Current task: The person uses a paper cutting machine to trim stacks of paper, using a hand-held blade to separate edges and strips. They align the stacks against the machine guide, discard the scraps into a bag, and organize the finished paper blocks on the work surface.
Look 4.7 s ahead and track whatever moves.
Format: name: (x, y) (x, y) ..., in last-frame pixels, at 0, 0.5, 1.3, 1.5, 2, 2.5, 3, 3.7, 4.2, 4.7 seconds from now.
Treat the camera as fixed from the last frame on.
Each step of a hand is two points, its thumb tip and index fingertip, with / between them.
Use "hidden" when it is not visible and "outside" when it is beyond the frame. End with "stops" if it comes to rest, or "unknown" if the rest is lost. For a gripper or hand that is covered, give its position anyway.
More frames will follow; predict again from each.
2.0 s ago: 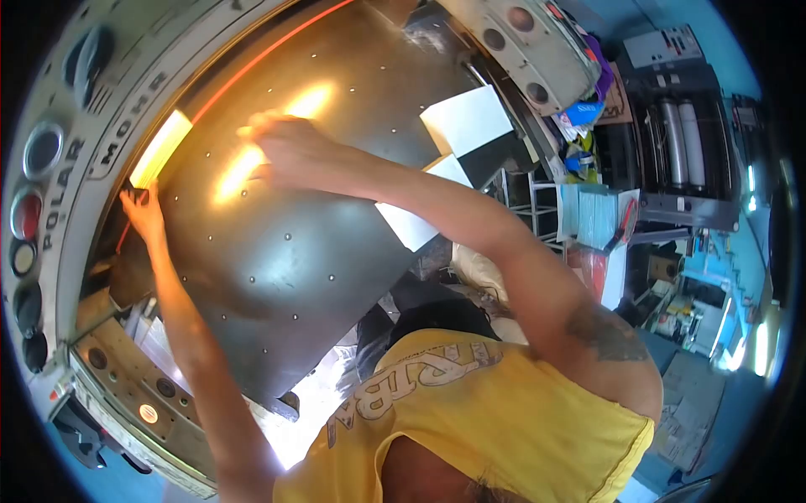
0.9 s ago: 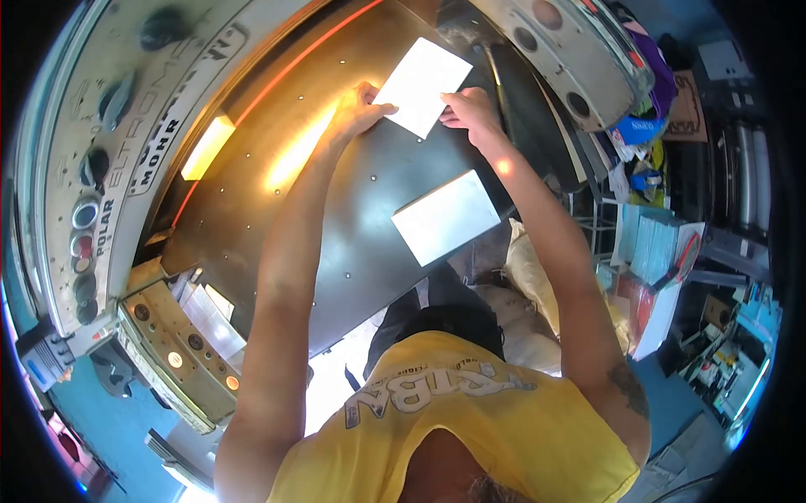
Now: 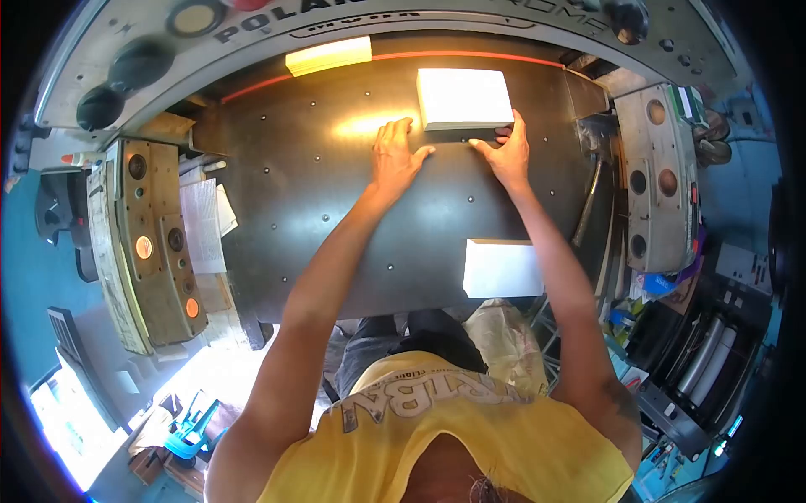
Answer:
white paper stack: (463, 98) (434, 52) (419, 44) stops
left hand: (428, 144)/(413, 128) (346, 91)/(308, 78) (323, 69)/(298, 57) (322, 71)/(279, 62) (371, 53)/(356, 64) stops
right hand: (475, 138)/(510, 110) (436, 76)/(479, 60) (415, 56)/(453, 38) (423, 58)/(466, 44) (397, 48)/(408, 57) (399, 63)/(416, 58) (510, 257)/(517, 243) (426, 283)/(433, 265) (453, 321)/(458, 308) (442, 309)/(447, 295)

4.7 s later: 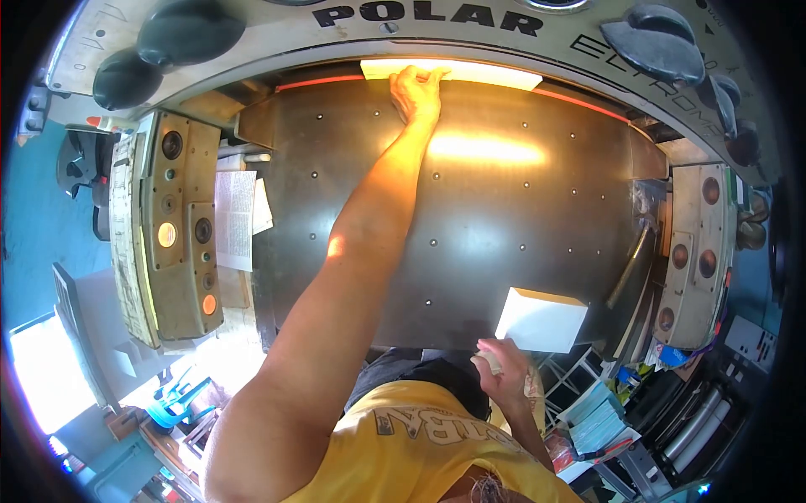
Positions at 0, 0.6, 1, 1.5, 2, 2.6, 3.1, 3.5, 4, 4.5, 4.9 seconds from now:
bunch of trimmed paper strips: hidden hidden hidden hidden hidden hidden (443, 101) (443, 101) (443, 101) (430, 106) (408, 163)
left hand: (447, 71)/(428, 80) (419, 239)/(423, 198) (334, 347)/(348, 315) (330, 352)/(349, 316) (321, 347)/(344, 314) (322, 345)/(346, 317) (321, 345)/(348, 318) (321, 350)/(346, 321) (371, 193)/(386, 115) (385, 122)/(392, 98) (377, 138)/(385, 125)
right hand: (475, 357)/(484, 344) (587, 364)/(598, 353) (584, 361)/(611, 336) (622, 290)/(643, 285) (576, 355)/(592, 333) (575, 349)/(589, 329) (575, 351)/(589, 332) (573, 356)/(589, 335) (545, 186)/(552, 140) (505, 129)/(508, 113) (493, 120)/(483, 106)

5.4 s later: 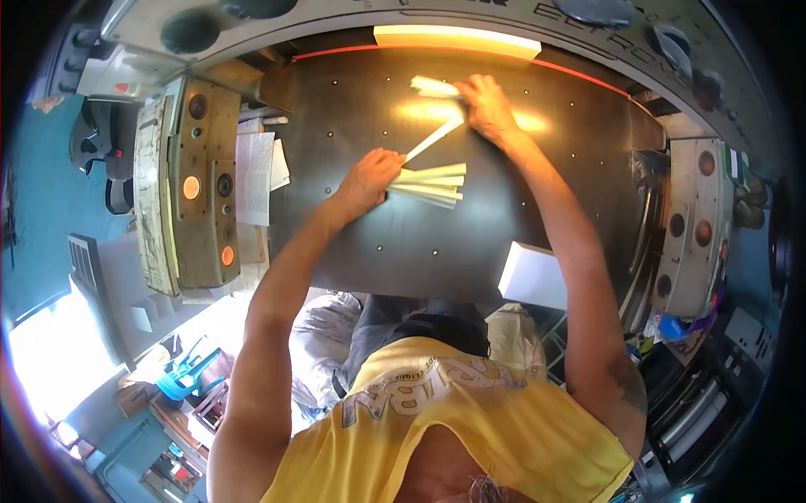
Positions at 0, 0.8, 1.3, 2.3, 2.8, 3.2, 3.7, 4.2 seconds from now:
bunch of trimmed paper strips: (426, 182) (369, 273) (396, 279) outside hidden hidden hidden hidden
left hand: (383, 179)/(402, 161) (358, 277)/(364, 270) (391, 289)/(404, 269) (439, 315)/(471, 314) (431, 322)/(455, 307) (385, 174)/(375, 148) (375, 195)/(370, 175) (389, 212)/(379, 195)
right hand: (470, 104)/(458, 86) (375, 298)/(382, 278) (403, 308)/(409, 296) (486, 502)/outside (533, 417)/(539, 424) (542, 314)/(567, 305) (594, 241)/(606, 228) (593, 291)/(604, 273)

